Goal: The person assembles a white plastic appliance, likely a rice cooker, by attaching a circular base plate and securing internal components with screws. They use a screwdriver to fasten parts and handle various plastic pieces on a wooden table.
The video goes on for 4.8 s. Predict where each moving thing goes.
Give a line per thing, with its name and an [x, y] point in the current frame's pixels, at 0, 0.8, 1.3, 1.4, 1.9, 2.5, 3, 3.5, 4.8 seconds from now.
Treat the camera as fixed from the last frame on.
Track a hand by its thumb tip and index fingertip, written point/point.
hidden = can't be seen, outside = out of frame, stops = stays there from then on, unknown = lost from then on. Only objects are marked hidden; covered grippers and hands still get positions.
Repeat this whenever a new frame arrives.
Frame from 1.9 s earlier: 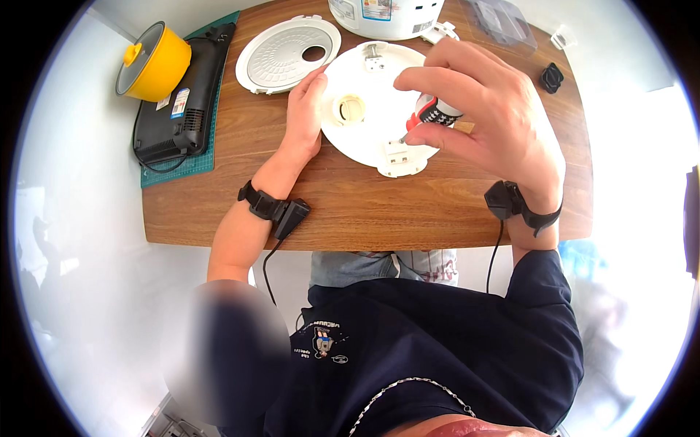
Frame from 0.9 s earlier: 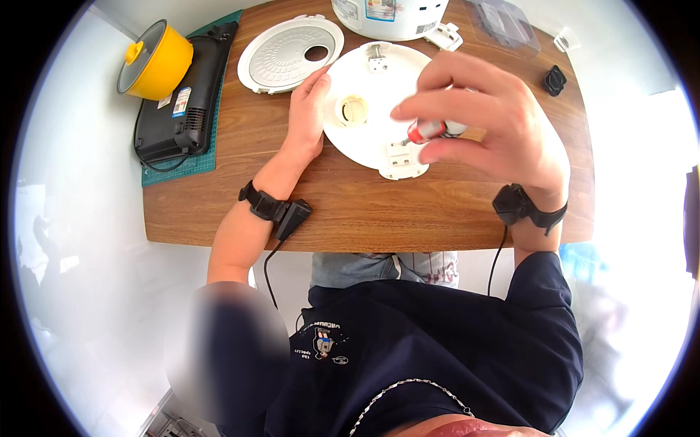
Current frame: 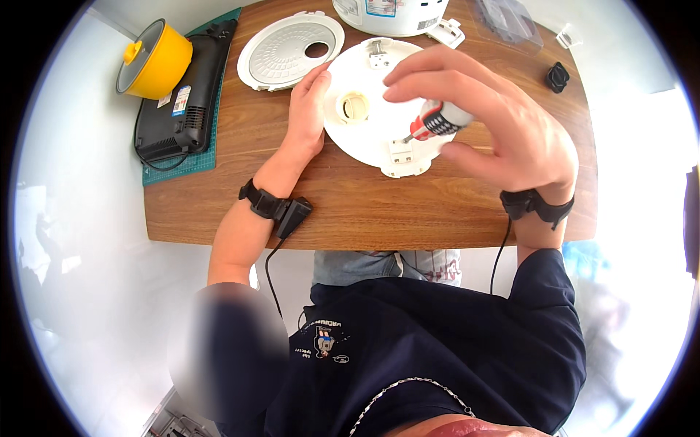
round white plastic cooker lid plate: [383, 103] [383, 103] [383, 103] [392, 105] [390, 96] [326, 59] [318, 52] [325, 43] [339, 38]
stars-and-stripes screwdriver: [431, 122] [428, 122] [438, 105] [440, 102] [446, 95] [423, 69] [430, 80] [420, 83] [416, 95]
right hand: [435, 145]/[402, 95] [436, 145]/[425, 102] [420, 107]/[440, 74] [425, 98]/[444, 68] [439, 83]/[452, 58] [431, 71]/[431, 45] [448, 89]/[451, 68] [444, 99]/[442, 78] [430, 114]/[429, 89]

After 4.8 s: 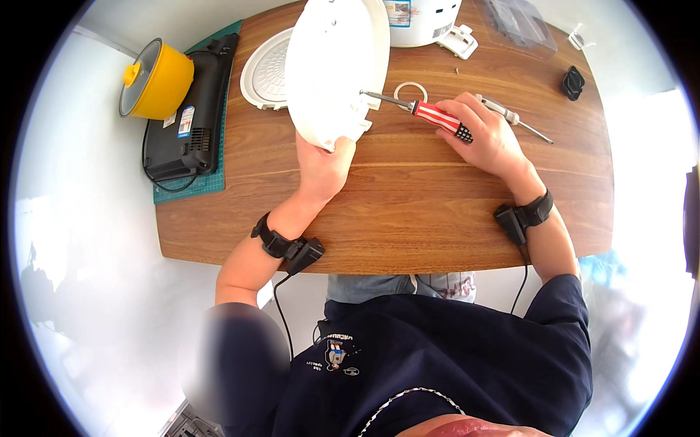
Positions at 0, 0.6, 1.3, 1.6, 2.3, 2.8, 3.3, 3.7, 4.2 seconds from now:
round white plastic cooker lid plate: [337, 66] [342, 68] [352, 68] [341, 64] [371, 81] [343, 72] [352, 71] [363, 75] [388, 94]
stars-and-stripes screwdriver: [427, 111] [425, 114] [433, 120] [433, 125] [517, 59] [458, 72] [460, 70] [494, 56] [491, 42]
left hand: [346, 135]/[340, 97] [341, 137]/[337, 98] [342, 140]/[344, 103] [341, 139]/[325, 90] [320, 113]/[331, 84] [309, 119]/[313, 85] [316, 115]/[320, 82] [318, 114]/[328, 83] [342, 99]/[363, 93]
right hand: [443, 131]/[440, 105] [437, 124]/[435, 118] [447, 111]/[438, 123] [439, 127]/[429, 130] [501, 61]/[503, 62] [472, 76]/[463, 68] [464, 73]/[466, 67] [489, 58]/[496, 53] [459, 42]/[458, 43]

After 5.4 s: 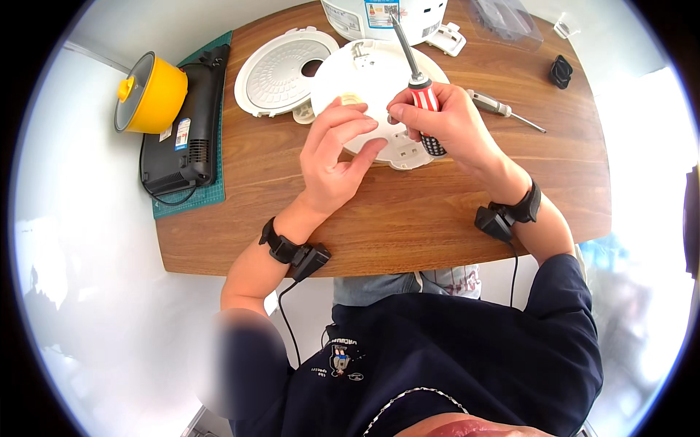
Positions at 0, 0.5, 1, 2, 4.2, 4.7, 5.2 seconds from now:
stars-and-stripes screwdriver: [422, 95] [415, 108] [418, 116] [423, 118] [482, 63] [477, 98] [459, 111]
small metal screw: [390, 118] [384, 134] [334, 116] [343, 116] [389, 104] [411, 127] [410, 141]
left hand: [381, 141]/[372, 123] [378, 139]/[374, 127] [330, 119]/[328, 110] [340, 120]/[338, 108] [351, 128]/[320, 106] [360, 133]/[340, 108] [364, 132]/[344, 102]
right hand: [394, 112]/[393, 114] [387, 126]/[385, 127] [408, 133]/[405, 101] [407, 134]/[411, 106] [542, 33]/[528, 22] [491, 81]/[523, 31] [456, 104]/[484, 44]

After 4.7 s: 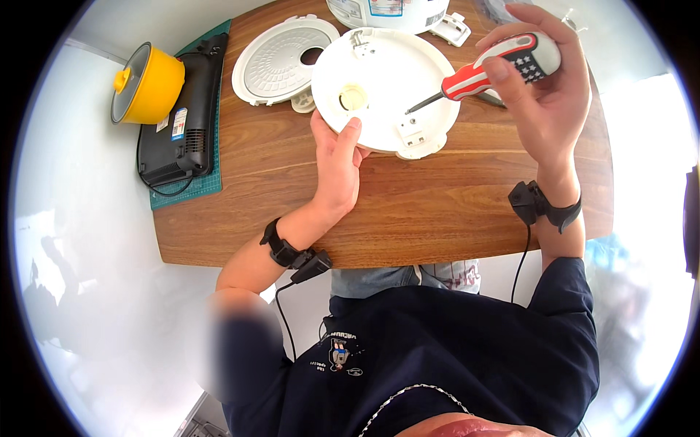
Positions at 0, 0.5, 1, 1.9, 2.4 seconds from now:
stars-and-stripes screwdriver: [476, 78] [457, 92] [447, 102] stops
small metal screw: [408, 111] [407, 126] [405, 130] [410, 130] [411, 131]
left hand: [356, 119]/[336, 95] [360, 118]/[341, 89] [364, 123]/[343, 89] [365, 127]/[348, 90] [366, 127]/[350, 89]
right hand: [490, 58]/[522, 10] [454, 85]/[482, 23] [475, 103]/[444, 29] [472, 108]/[438, 32] [443, 115]/[433, 36]

